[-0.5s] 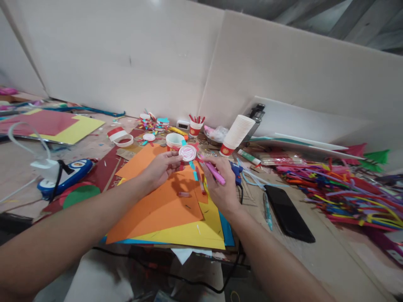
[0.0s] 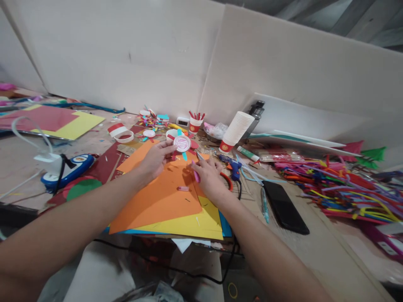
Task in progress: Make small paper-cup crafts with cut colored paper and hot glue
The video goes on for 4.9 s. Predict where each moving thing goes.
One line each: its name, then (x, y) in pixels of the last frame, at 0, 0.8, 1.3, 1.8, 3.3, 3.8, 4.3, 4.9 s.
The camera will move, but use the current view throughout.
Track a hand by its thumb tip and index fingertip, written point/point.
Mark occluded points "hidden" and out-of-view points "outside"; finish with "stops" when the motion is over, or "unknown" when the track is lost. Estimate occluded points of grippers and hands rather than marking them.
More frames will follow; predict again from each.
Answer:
round white paper craft with blue strips: (182, 143) (183, 144) (176, 138) (192, 157) hidden (149, 131) stops
pink marker: (196, 175) (194, 171) (192, 167) (193, 175) stops
left hand: (179, 147)/(176, 145) (180, 146)/(179, 144) (175, 140)/(173, 137) (189, 155)/(185, 152) unknown
right hand: (196, 173)/(188, 171) (186, 176)/(186, 178) (191, 172)/(189, 173) (199, 159)/(194, 163) (195, 165)/(192, 165) (193, 168)/(190, 166) (205, 159)/(202, 158) (208, 163)/(205, 165)

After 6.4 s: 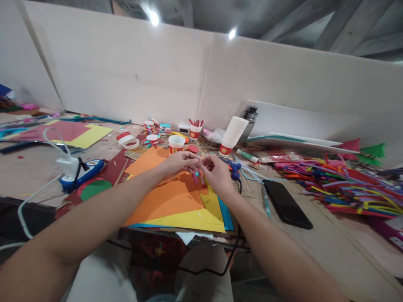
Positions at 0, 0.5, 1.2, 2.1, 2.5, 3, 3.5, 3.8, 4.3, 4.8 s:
pink marker: (195, 179) (191, 170) (203, 158) (196, 158) (197, 159) (198, 160) (198, 159) (198, 159) (198, 158) (234, 158)
translucent pink marker cap: (200, 162) (184, 153) (183, 144) (189, 151) (191, 152) (191, 154) (193, 153) (193, 154) (192, 152) (230, 153)
left hand: (201, 161)/(200, 163) (191, 152)/(188, 155) (187, 143)/(185, 145) (190, 147)/(190, 148) (195, 152)/(193, 151) (195, 153)/(192, 154) (195, 152)/(191, 152) (197, 154)/(192, 154) (186, 139)/(188, 145) (177, 136)/(177, 144)
right hand: (200, 164)/(202, 165) (194, 175)/(196, 175) (207, 165)/(204, 167) (201, 165)/(199, 170) (201, 165)/(199, 169) (201, 166)/(199, 171) (201, 165)/(199, 171) (201, 165)/(198, 171) (201, 162)/(196, 165) (237, 163)/(235, 166)

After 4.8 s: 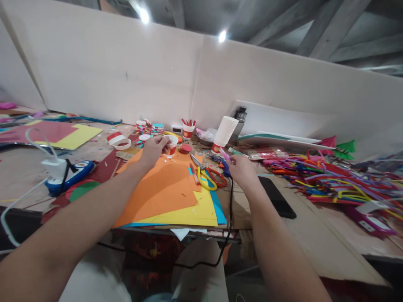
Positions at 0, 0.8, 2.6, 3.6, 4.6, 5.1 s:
pink marker: (225, 156) hidden (239, 188) stops
small blue paper strip: (190, 170) (190, 170) hidden (194, 171) (198, 162) (196, 164)
left hand: (170, 135)/(170, 143) (187, 162)/(188, 164) (191, 173)/(193, 172) (188, 173)/(188, 172) (199, 165)/(196, 163) (199, 162)/(195, 163)
right hand: (228, 160)/(227, 163) (228, 170)/(229, 170) unknown

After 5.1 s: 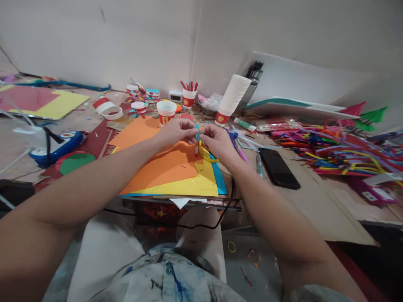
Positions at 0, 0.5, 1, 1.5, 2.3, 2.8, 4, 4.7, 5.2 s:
small blue paper strip: (198, 132) (225, 149) (229, 161) stops
left hand: (201, 131)/(197, 133) (192, 130)/(185, 135) (174, 125)/(169, 131) (172, 126)/(170, 132) (173, 122)/(172, 127) (191, 128)/(191, 130) (177, 115)/(179, 119) (194, 135)/(198, 136) (192, 135)/(200, 129)
right hand: (199, 136)/(201, 136) (230, 151)/(227, 151) (229, 157)/(230, 157) (156, 192)/(155, 163) (162, 152)/(162, 149) (200, 124)/(198, 117) (206, 124)/(203, 117) (193, 132)/(192, 140) (200, 132)/(192, 129)

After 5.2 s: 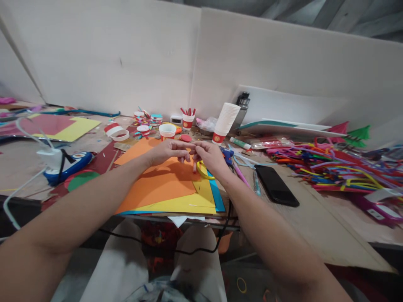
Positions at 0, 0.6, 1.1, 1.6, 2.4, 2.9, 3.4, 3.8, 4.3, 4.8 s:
red and white paper cup with green inside: (167, 128) (167, 128) (168, 129) (174, 129) (184, 142) (187, 141) (200, 129) (212, 129) (198, 127) (196, 129)
red and white paper cup: (167, 136) (167, 136) (168, 138) (172, 136) (179, 148) (179, 146) (176, 139) (165, 130) (166, 129) (168, 127)
left hand: (189, 154)/(197, 148) (190, 159)/(199, 152) (172, 135)/(162, 123) (176, 141)/(171, 126) (187, 151)/(188, 136) (184, 156)/(187, 136) (180, 146)/(178, 132) (173, 133)/(166, 123) stops
right hand: (197, 151)/(189, 149) (197, 151)/(192, 149) (194, 153)/(190, 152) (192, 155)/(188, 154) (193, 153)/(188, 152) (194, 149)/(189, 150) (210, 136)/(207, 135) (220, 134)/(217, 132) (203, 125)/(201, 127) (199, 128)/(198, 129)

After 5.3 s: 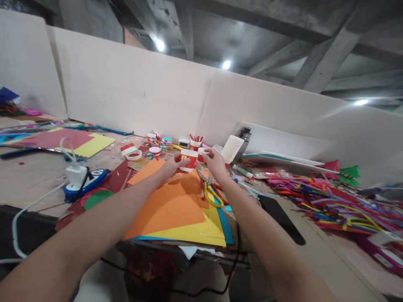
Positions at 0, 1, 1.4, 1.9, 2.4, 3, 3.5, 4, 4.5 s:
red and white paper cup: (188, 160) (191, 169) (192, 166) (190, 158) (189, 154) (182, 145) (182, 144) (187, 146) (190, 148)
yellow-handled scissors: (208, 189) (208, 189) (208, 189) (208, 189) (211, 181) (215, 170) (215, 178) (208, 182) (208, 182)
left hand: (190, 160)/(190, 156) (194, 180)/(196, 162) (195, 173)/(195, 161) (189, 162)/(187, 158) (187, 161)/(183, 156) (178, 148)/(173, 151) (176, 146)/(173, 149) (183, 151)/(178, 150) (186, 153)/(182, 145)
right hand: (203, 153)/(203, 151) (203, 170)/(198, 169) (204, 169)/(200, 168) (217, 170)/(215, 172) unknown

